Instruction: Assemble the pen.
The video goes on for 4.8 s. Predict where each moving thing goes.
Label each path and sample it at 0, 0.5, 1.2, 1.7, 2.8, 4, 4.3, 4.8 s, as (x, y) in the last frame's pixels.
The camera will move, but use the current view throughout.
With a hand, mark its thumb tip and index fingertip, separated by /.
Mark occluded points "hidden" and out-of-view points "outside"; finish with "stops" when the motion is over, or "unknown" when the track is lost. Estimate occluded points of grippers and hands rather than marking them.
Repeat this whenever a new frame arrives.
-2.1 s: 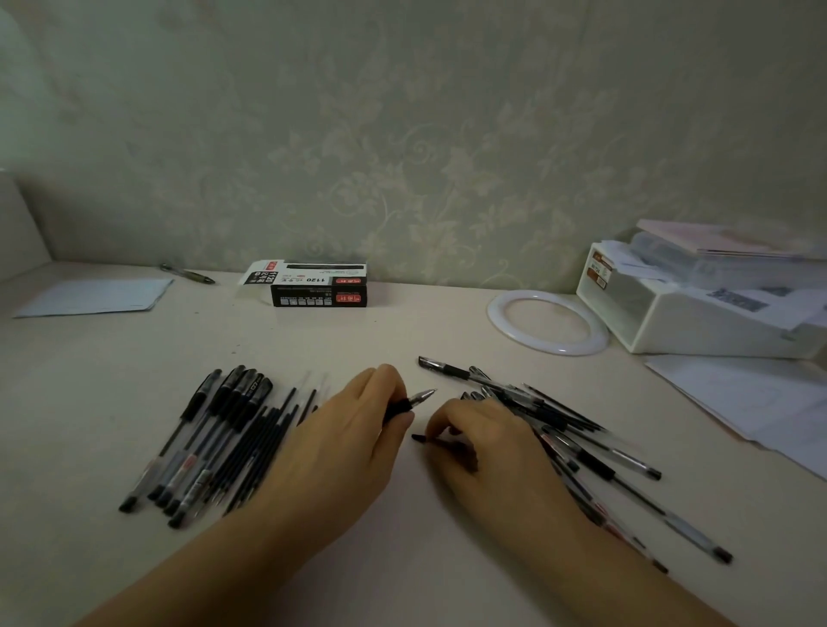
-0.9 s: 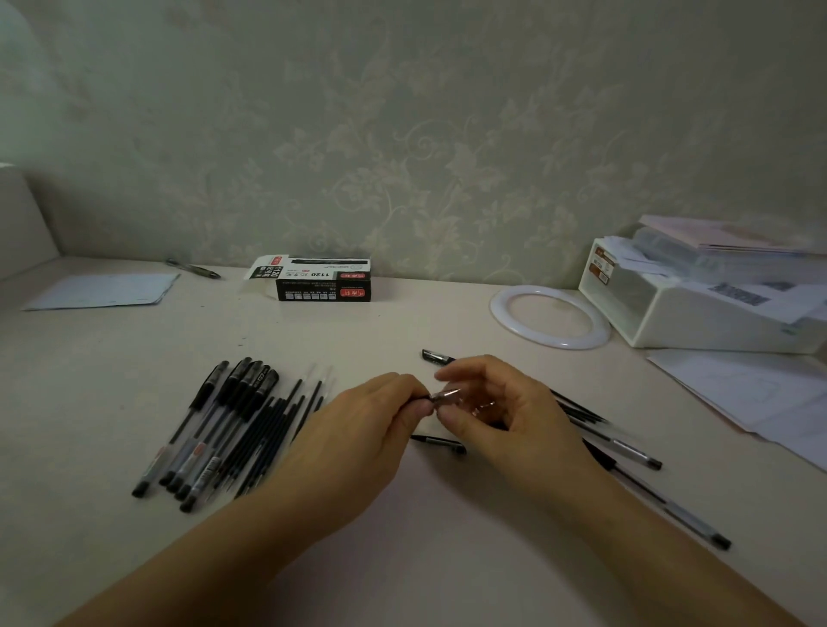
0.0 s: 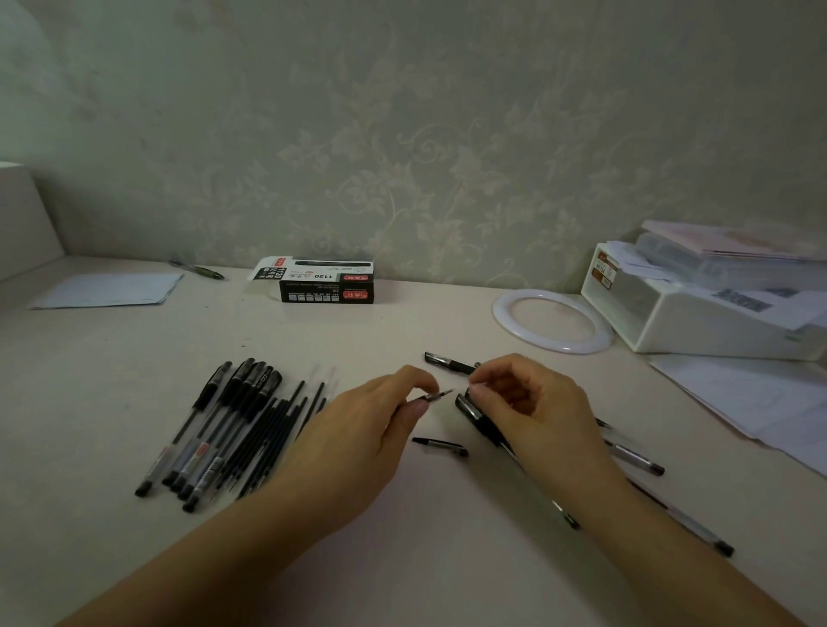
clear gel pen with black grip: (417, 401) (412, 401) (399, 390) (321, 392) (369, 367) (399, 407) (404, 412) (393, 391)
silver pen tip cone: (472, 388) (450, 438) (450, 438) (450, 438) (450, 438) (450, 438) (450, 438) hidden
thin ink refill: (442, 394) (440, 386) (578, 387) (534, 389) hidden hidden hidden hidden
thin black ink refill: hidden hidden hidden (293, 500) (394, 443) (495, 362) (487, 367) (427, 369)
left hand: (429, 399)/(442, 393) (426, 400)/(437, 385) (416, 388)/(416, 387) (337, 396)/(315, 397) (400, 374)/(400, 400) (428, 395)/(443, 400) (434, 400)/(446, 401) (414, 381)/(423, 364)
right hand: (469, 390)/(467, 387) (455, 400)/(446, 388) (581, 312)/(570, 319) (534, 378)/(525, 383) (416, 417)/(403, 391) (478, 366)/(470, 373) (459, 377)/(456, 384) (447, 433)/(434, 425)

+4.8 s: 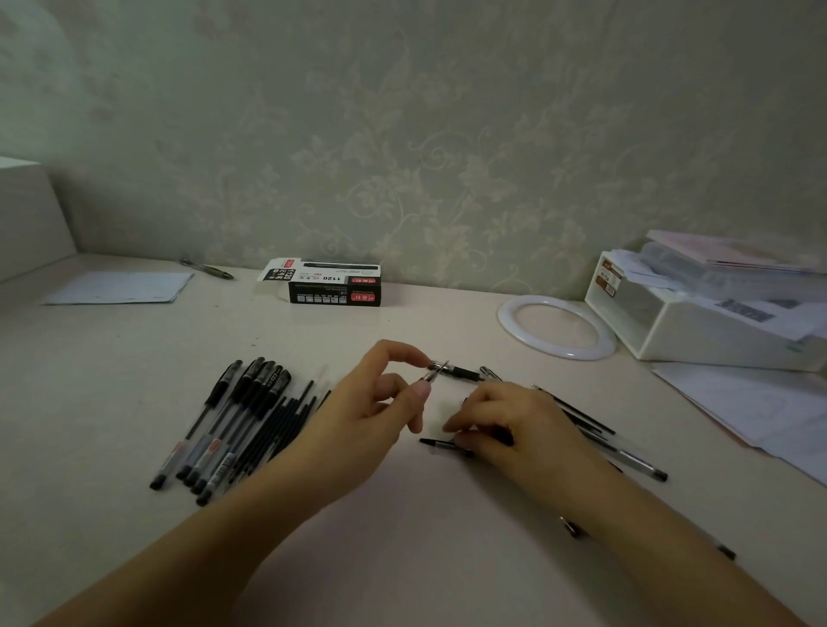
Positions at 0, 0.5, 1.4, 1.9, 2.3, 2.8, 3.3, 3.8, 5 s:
clear gel pen with black grip: (403, 392) (409, 429) (403, 420) (406, 423) (414, 413) (411, 409) (414, 412) (379, 389) (409, 426)
black pen cap: (445, 445) (445, 445) (445, 445) (445, 445) (445, 445) (445, 445) (445, 445) (440, 460) (452, 425)
silver pen tip cone: hidden hidden (449, 403) (443, 413) hidden hidden hidden (416, 374) hidden
left hand: (424, 382)/(433, 366) (448, 432)/(455, 408) (435, 414)/(449, 409) (444, 419)/(446, 407) (440, 416)/(449, 413) (439, 409)/(449, 410) (443, 414)/(446, 412) (402, 381)/(407, 380) (438, 427)/(427, 426)
right hand: (454, 434)/(441, 426) (454, 425)/(444, 425) (456, 401)/(454, 395) (448, 412)/(446, 409) (445, 399)/(449, 419) (446, 405)/(450, 422) (448, 402)/(451, 425) (415, 474)/(440, 449) (442, 427)/(433, 423)

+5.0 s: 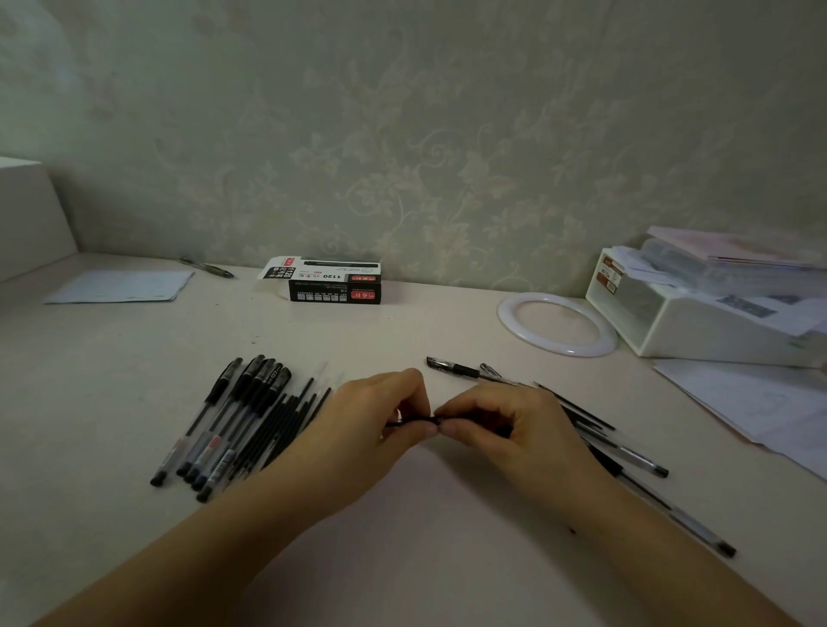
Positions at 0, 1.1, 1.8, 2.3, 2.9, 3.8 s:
clear gel pen with black grip: (408, 421) (291, 359) (261, 420) stops
clear gel pen with black grip: hidden hidden (490, 418) (418, 410) (401, 384) (412, 409)
black pen cap: hidden hidden (471, 342) (451, 401) (445, 376) hidden
left hand: (438, 424)/(426, 423) (282, 358)/(272, 357) (422, 377)/(409, 386) (442, 405)/(444, 409) (435, 387)/(421, 379) (441, 411)/(436, 408)
right hand: (442, 424)/(433, 420) (500, 387)/(518, 395) (471, 367)/(474, 387) (448, 387)/(449, 398) (454, 382)/(465, 380) (437, 403)/(436, 428)

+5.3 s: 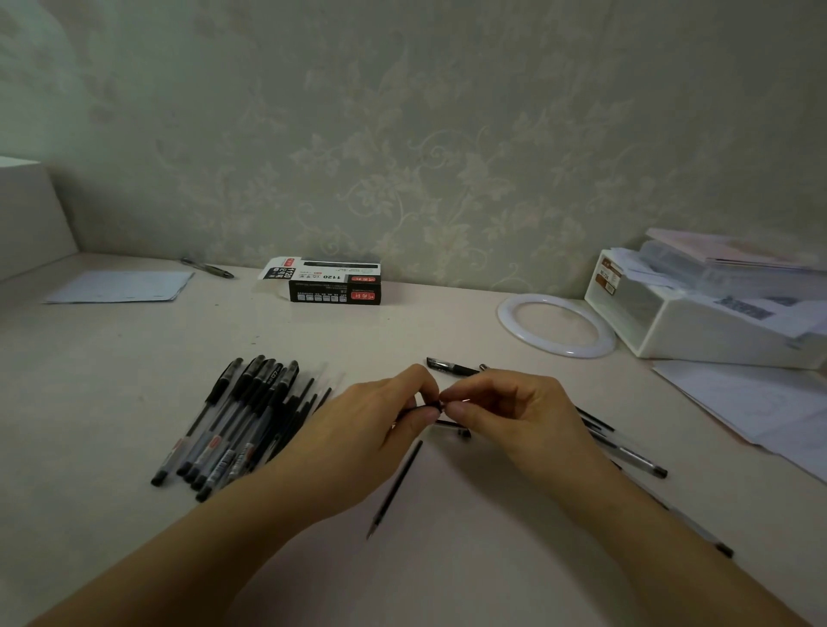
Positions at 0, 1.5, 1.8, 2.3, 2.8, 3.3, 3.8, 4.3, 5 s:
clear gel pen with black grip: (416, 408) (415, 401) (409, 399) (390, 381) (379, 413) (380, 427) (390, 375) (401, 390) (401, 400)
silver pen tip cone: (443, 407) (460, 426) stops
thin ink refill: hidden (446, 391) (446, 381) (566, 336) (528, 382) hidden hidden hidden hidden
thin black ink refill: (397, 485) (397, 485) (397, 485) (397, 485) (397, 485) (403, 454) (408, 425) (496, 357) (502, 364)
left hand: (440, 410)/(441, 408) (420, 393)/(453, 385) (429, 386)/(468, 366) (410, 375)/(420, 345) (417, 441)/(386, 431) (388, 419)/(371, 423) (404, 378)/(398, 415) (420, 378)/(438, 381) (433, 390)/(456, 387)
right hand: (449, 409)/(438, 397) (461, 426)/(445, 423) (443, 391)/(431, 391) (575, 314)/(561, 318) (545, 377)/(540, 395) (501, 371)/(493, 360) (400, 455)/(404, 412) (484, 357)/(480, 363) (509, 353)/(495, 364)

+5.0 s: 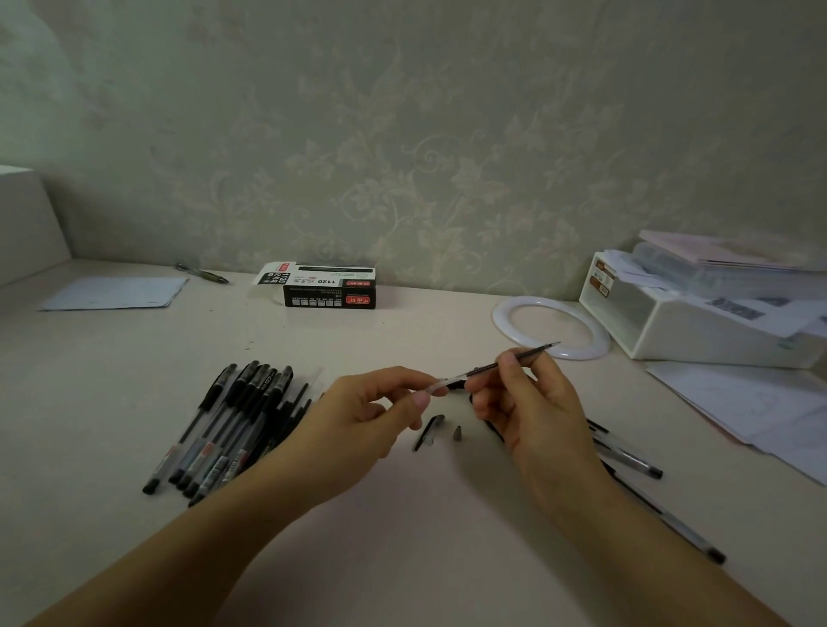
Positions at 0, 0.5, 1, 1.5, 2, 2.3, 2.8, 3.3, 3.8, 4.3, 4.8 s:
clear gel pen with black grip: (394, 405) (393, 402) (390, 419) (395, 421) (408, 423) (402, 421) (407, 427) (404, 422) (375, 388) (384, 409) (391, 419)
black pen cap: (429, 432) (429, 432) (429, 432) (429, 432) (429, 432) (429, 432) (429, 432) (429, 432) (416, 443) (442, 399) (444, 412)
silver pen tip cone: (457, 433) (457, 433) (458, 423) (435, 410) hidden hidden hidden hidden (406, 371) (420, 401) (425, 417)
thin black ink refill: (491, 367) (447, 372) (431, 402) hidden hidden hidden hidden hidden hidden hidden hidden
left hand: (426, 394)/(449, 390) (425, 390)/(439, 367) (417, 405)/(436, 407) (430, 417)/(433, 410) (432, 424)/(438, 426) (430, 421)/(436, 423) (437, 428)/(440, 432) (434, 422)/(440, 425) (394, 382)/(396, 383) (409, 406)/(414, 406) (418, 420)/(419, 419)
right hand: (502, 356)/(488, 367) (439, 406)/(456, 392) (456, 414)/(453, 415) (440, 413)/(434, 403) (444, 396)/(450, 439) (434, 411)/(439, 431) (443, 401)/(450, 441) (440, 405)/(442, 427) (412, 443)/(400, 424) (440, 403)/(446, 407) (436, 418)/(435, 409)

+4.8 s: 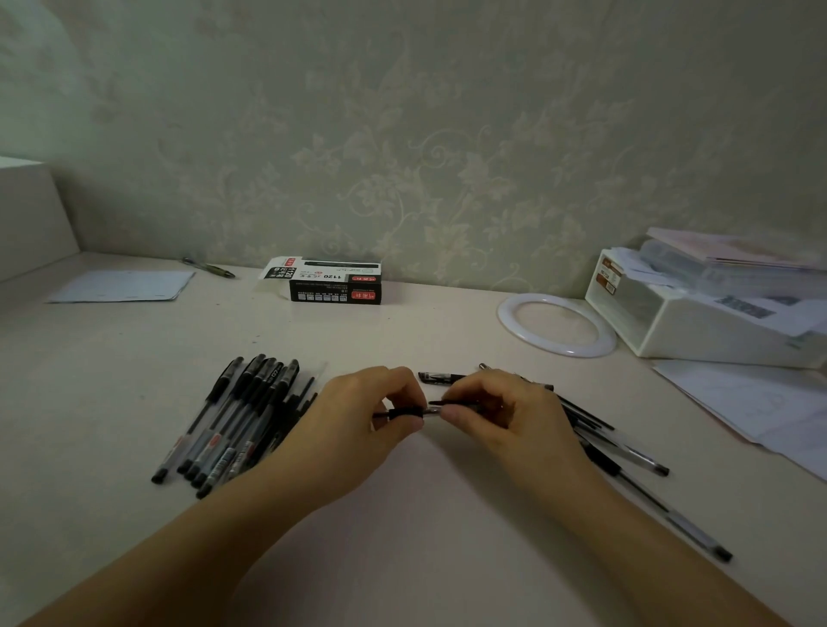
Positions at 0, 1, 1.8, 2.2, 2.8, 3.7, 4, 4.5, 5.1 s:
clear gel pen with black grip: (398, 412) (415, 418) (438, 426) (437, 428) (289, 363) (276, 416) stops
black pen cap: (452, 405) (458, 414) (476, 363) (468, 361) (309, 355) (306, 370) stops
clear gel pen with black grip: hidden hidden hidden hidden (527, 453) (508, 452) (433, 422) (428, 413) (398, 388)
black pen cap: hidden hidden hidden hidden hidden (461, 392) (476, 365) (467, 391) (476, 372)
left hand: (424, 414)/(425, 413) (441, 427)/(421, 420) (441, 397)/(451, 403) (466, 422)/(457, 391) (278, 360)/(277, 353) (433, 401)/(429, 394) (444, 392)/(439, 409) (435, 409)/(436, 426) (445, 389)/(391, 413)
right hand: (443, 412)/(442, 403) (435, 418)/(433, 413) (460, 379)/(443, 375) (457, 375)/(441, 372) (495, 372)/(496, 366) (465, 407)/(485, 416) (456, 379)/(450, 400) (447, 389)/(442, 407) (475, 369)/(478, 373)

